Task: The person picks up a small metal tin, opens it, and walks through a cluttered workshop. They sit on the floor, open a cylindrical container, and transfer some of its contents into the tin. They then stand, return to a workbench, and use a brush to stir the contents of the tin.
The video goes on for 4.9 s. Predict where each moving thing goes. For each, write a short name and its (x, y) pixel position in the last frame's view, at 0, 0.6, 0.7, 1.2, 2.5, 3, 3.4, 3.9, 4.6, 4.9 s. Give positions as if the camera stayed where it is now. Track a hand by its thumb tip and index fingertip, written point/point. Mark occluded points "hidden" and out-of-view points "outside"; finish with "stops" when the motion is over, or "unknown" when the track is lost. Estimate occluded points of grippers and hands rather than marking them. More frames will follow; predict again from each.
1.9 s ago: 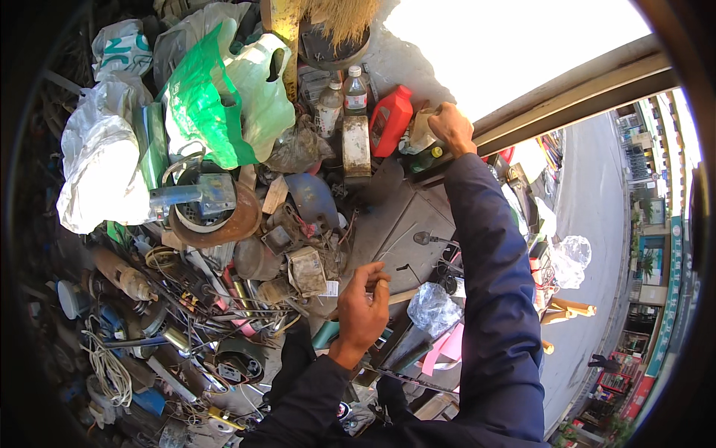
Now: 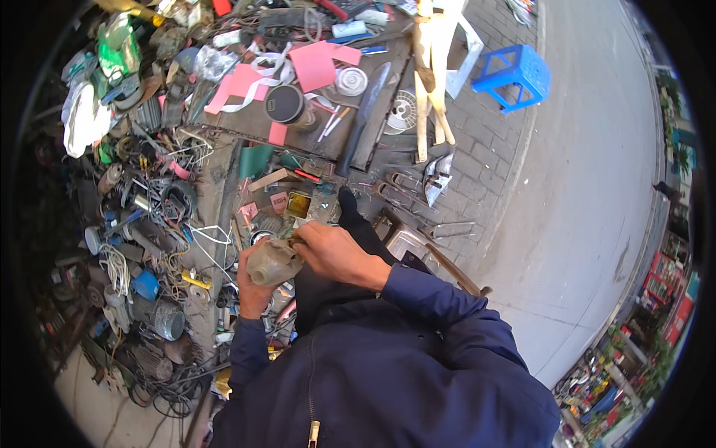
cut-open translucent plastic bottle: (273, 262) (276, 290) (273, 294) (276, 308) (280, 297) (280, 287) (270, 263) (270, 258) hidden hidden
wooden-handled paintbrush: (293, 241) (276, 269) (274, 273) (290, 286) (284, 277) (288, 262) (309, 240) (303, 240) (343, 371) (391, 374)
left hand: (288, 275)/(263, 245) (288, 294)/(263, 286) (286, 298)/(261, 291) (283, 308)/(266, 306) (291, 294)/(273, 298) (288, 285)/(273, 289) (280, 262)/(266, 267) (281, 260)/(265, 268) (410, 344)/(408, 349) (420, 331)/(417, 333)
right hand: (298, 247)/(302, 237) (275, 263)/(273, 260) (276, 270)/(276, 268) (291, 292)/(295, 279) (287, 274)/(292, 267) (297, 260)/(301, 253) (318, 239)/(323, 234) (312, 239)/(315, 235) (341, 366)/(339, 359) (387, 365)/(385, 362)

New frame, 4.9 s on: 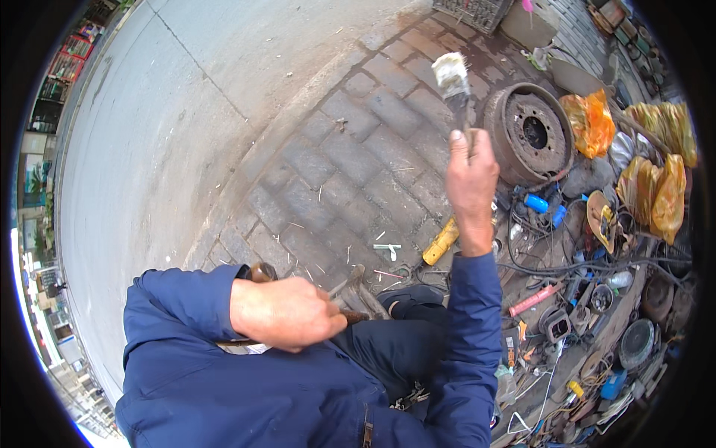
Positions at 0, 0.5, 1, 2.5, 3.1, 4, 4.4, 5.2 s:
wooden-handled paintbrush: (458, 99) (393, 185) (470, 48) (401, 192) (426, 83) (413, 151) (384, 209) (403, 94)
left hand: (305, 336)/(316, 323) (319, 334)/(315, 325) (283, 294)/(276, 256) (293, 300)/(287, 272) (289, 282)/(285, 267) (288, 291)/(288, 250) (289, 281)/(290, 241) (289, 293)/(291, 264)
right hand: (456, 145)/(457, 153) (393, 198)/(401, 200) (464, 88)/(454, 99) (403, 211)/(409, 222) (422, 110)/(423, 120) (412, 163)/(420, 173) (392, 188)/(403, 192) (419, 128)/(420, 132)

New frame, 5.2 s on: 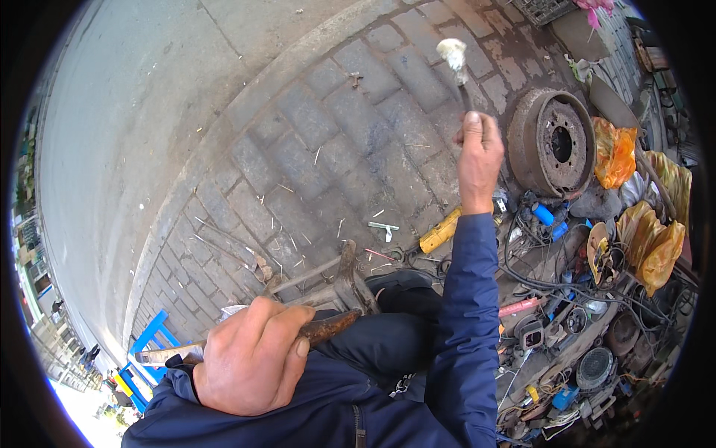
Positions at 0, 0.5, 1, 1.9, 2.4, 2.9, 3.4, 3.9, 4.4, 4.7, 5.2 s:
cut-open translucent plastic bottle: hidden hidden hidden hidden (461, 417) (469, 388) (474, 377) outside (355, 439) (346, 426) (343, 426)
wooden-handled paintbrush: (460, 76) (448, 118) (474, 150) outside outside outside outside outside outside outside outside
left hand: (301, 345)/(305, 313) (304, 346)/(305, 319) (296, 332)/(300, 319) (480, 375)/(477, 368) (457, 409)/(466, 406) (476, 387)/(491, 391) (485, 377)/(491, 379) outside (360, 442)/(358, 447) (352, 430)/(350, 433) (344, 431)/(343, 434)
right hand: (471, 125)/(465, 127) (438, 149)/(445, 150) (468, 185)/(465, 189) outside outside outside outside outside outside outside outside

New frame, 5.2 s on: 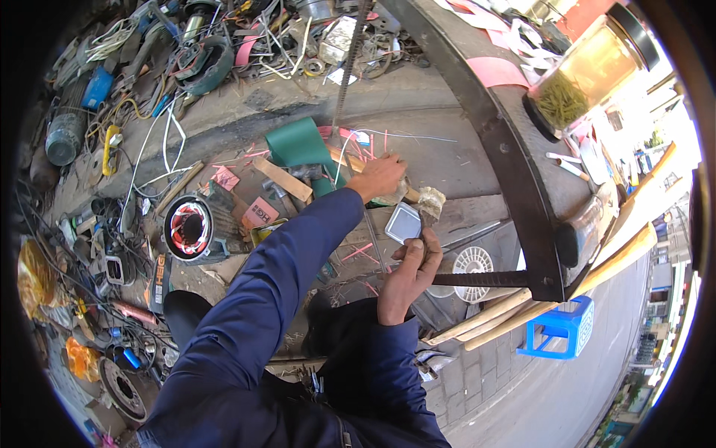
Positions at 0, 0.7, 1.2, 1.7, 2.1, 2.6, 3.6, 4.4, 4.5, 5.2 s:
wooden-handled paintbrush: (427, 217) (333, 200) (331, 232) (344, 252) (352, 256) (339, 246) (122, 293) (136, 249) (134, 247) (145, 234)
open rectangular metal tin: (266, 233) (266, 233) (266, 233) (274, 243) (273, 242) (277, 242) (120, 290) (134, 257) (134, 254) (138, 252)
left hand: (392, 180)/(400, 170) (236, 301)/(228, 280) (280, 274)/(262, 243) (277, 269)/(254, 228) (276, 262)/(255, 225) (285, 262)/(265, 224) (160, 306)/(106, 252) (168, 279)/(133, 233) (168, 278)/(133, 232) (171, 274)/(136, 227)
right hand: (417, 243)/(424, 230) (345, 210)/(354, 197) (348, 217)/(349, 221) (360, 242)/(355, 259) (368, 246)/(364, 262) (358, 235)/(354, 241) (115, 297)/(119, 272) (137, 252)/(136, 243) (135, 249)/(133, 240) (144, 231)/(147, 225)

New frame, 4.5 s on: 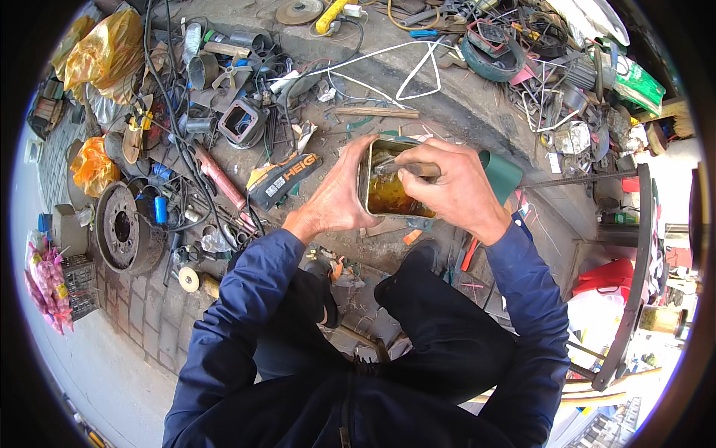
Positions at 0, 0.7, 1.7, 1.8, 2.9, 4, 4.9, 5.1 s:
wooden-handled paintbrush: (403, 169) (423, 169) (416, 188) (405, 172) (407, 177) (414, 156) (416, 160) (411, 188)
right hand: (408, 176)/(406, 161) (432, 169)/(432, 163) (419, 178)/(421, 177) (414, 173)/(413, 169) (408, 174)/(407, 167) (424, 154)/(422, 156) (423, 157)/(420, 155) (416, 182)/(416, 179)

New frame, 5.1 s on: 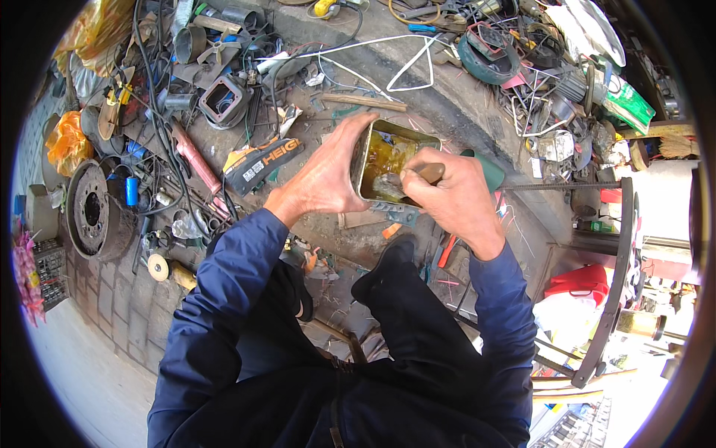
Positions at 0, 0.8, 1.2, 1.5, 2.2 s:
wooden-handled paintbrush: (406, 180) (420, 157) (417, 150) (403, 164) (399, 168)
right hand: (412, 174)/(411, 172) (428, 154)/(428, 152) (427, 146)/(426, 148) (407, 161)/(404, 161) (403, 168)/(403, 166)

